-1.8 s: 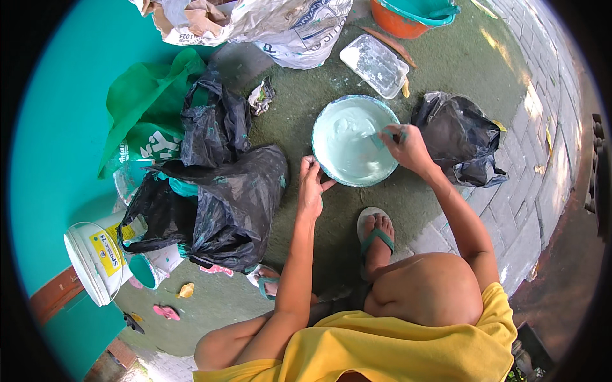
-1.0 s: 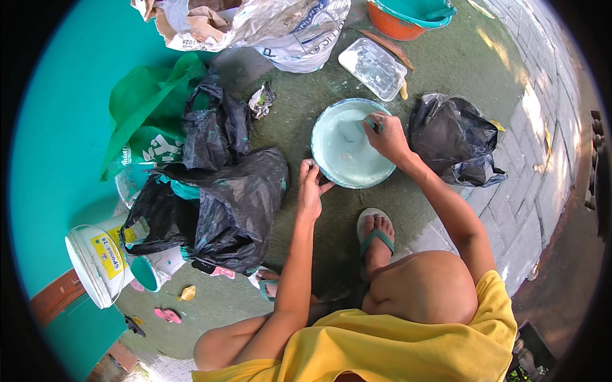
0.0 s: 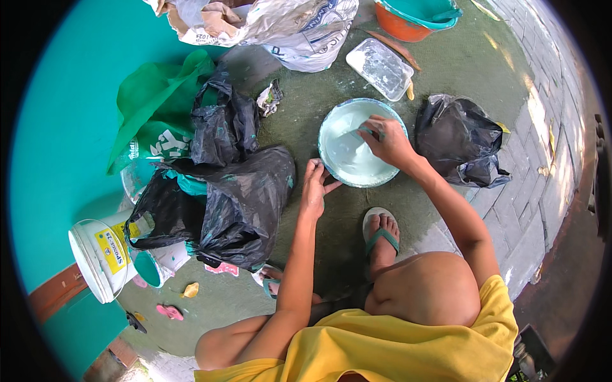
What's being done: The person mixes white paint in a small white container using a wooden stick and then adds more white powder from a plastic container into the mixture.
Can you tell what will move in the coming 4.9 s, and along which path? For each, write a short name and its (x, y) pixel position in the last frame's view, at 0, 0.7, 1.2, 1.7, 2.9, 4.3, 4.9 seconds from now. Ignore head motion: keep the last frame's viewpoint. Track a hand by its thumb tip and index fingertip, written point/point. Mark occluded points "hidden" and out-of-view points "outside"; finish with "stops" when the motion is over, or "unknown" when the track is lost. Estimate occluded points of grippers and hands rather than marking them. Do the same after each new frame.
small paint-covered putty scraper: (361, 137) (355, 142) (375, 134) (364, 128) (364, 135) (367, 148) (364, 153)
left hand: (323, 164)/(327, 161) (314, 158)/(326, 158) (308, 155)/(325, 158) stops
right hand: (361, 135)/(363, 134) (361, 139)/(365, 139) (376, 131)/(379, 131) (369, 130)/(369, 130) (370, 138)/(368, 138) (370, 146)/(373, 144) (365, 152)/(368, 151)

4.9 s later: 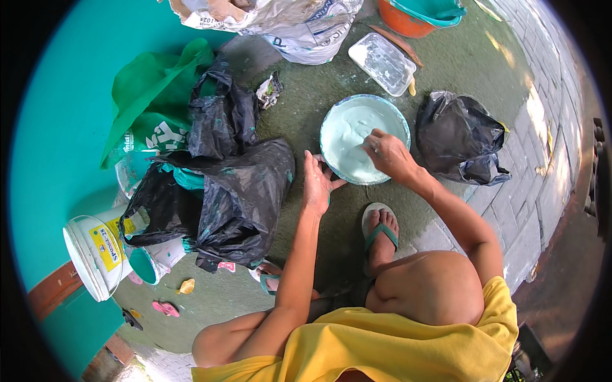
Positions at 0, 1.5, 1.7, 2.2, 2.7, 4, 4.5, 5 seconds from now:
small paint-covered putty scraper: (363, 148) (372, 122) (363, 153) (367, 150) (367, 131) (366, 143) (355, 143) (362, 133)
right hand: (365, 147)/(368, 145) (379, 132)/(378, 131) (373, 150)/(370, 151) (379, 145)/(376, 145) (380, 139)/(376, 134) (370, 141)/(372, 139) (359, 137)/(363, 137) (371, 130)/(373, 128)

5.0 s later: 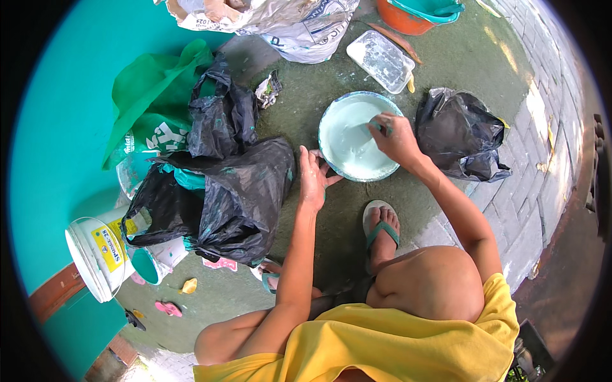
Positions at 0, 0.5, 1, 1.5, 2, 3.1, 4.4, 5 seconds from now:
small paint-covered putty scraper: (364, 131) (362, 125) (374, 121) (370, 126) (371, 147) (367, 134) (354, 129) (358, 149)
right hand: (373, 127)/(376, 126) (369, 125)/(371, 123) (376, 121)/(379, 122) (372, 120)/(374, 120) (377, 140)/(379, 139) (371, 138)/(374, 137) (367, 135)/(361, 130) (366, 146)/(366, 145)

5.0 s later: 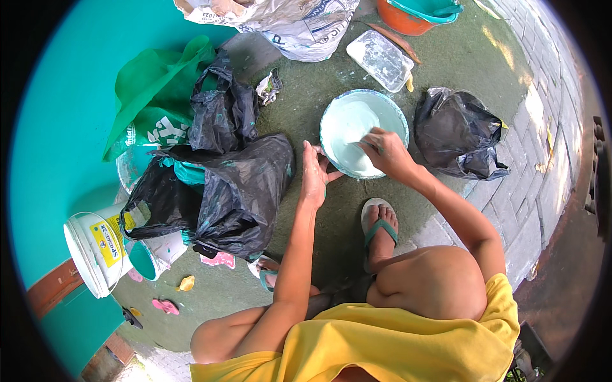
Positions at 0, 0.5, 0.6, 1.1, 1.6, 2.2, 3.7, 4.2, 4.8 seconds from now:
small paint-covered putty scraper: (357, 146) (353, 151) (350, 133) (374, 112) (372, 135) (369, 129) (364, 119) (350, 138) (359, 127)
right hand: (364, 144)/(365, 142) (364, 152)/(359, 149) (362, 137)/(357, 132) (384, 117)/(380, 115) (377, 133)/(378, 132) (373, 128)/(375, 128) (369, 121)/(371, 121) (358, 132)/(360, 132) (363, 129)/(365, 127)

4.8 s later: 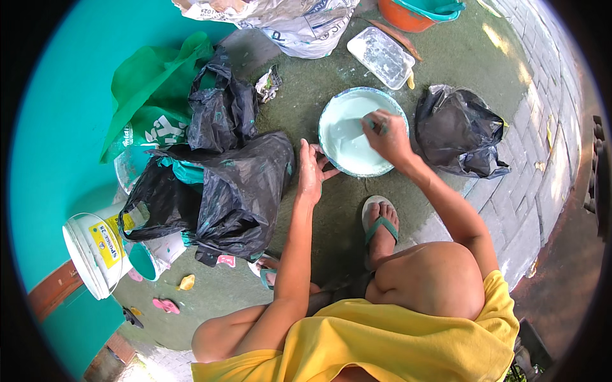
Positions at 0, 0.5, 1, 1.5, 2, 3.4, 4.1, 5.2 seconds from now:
small paint-covered putty scraper: (360, 124) (351, 134) (366, 125) (373, 116) (370, 119) (368, 151) (381, 140) (369, 119)
left hand: (301, 141)/(325, 151) (302, 140)/(326, 151) (304, 142)/(329, 150) (305, 140)/(332, 149) (311, 138)/(330, 146) stops
right hand: (364, 126)/(366, 125) (359, 129)/(362, 128) (369, 125)/(373, 124) (378, 117)/(380, 117) (382, 121)/(377, 119) (378, 153)/(374, 152) (388, 138)/(389, 138) (374, 123)/(373, 120)

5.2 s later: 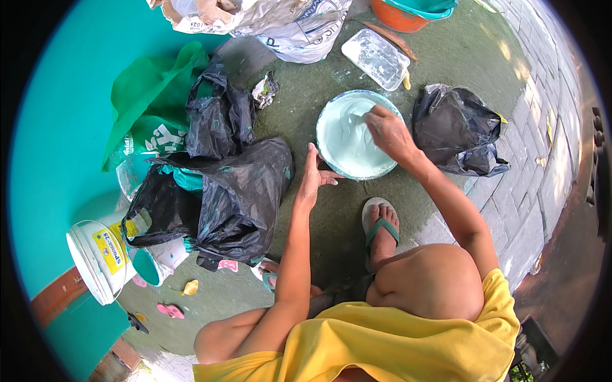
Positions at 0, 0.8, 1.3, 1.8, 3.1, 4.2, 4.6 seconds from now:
small paint-covered putty scraper: (363, 122) (356, 146) (362, 116) (363, 143) (355, 141) (377, 137) (370, 130)
right hand: (368, 126)/(367, 123) (365, 143)/(365, 142) (375, 122)/(369, 117) (373, 140)/(373, 137) (363, 138)/(362, 136) (385, 136)/(386, 136) (375, 129)/(378, 128)

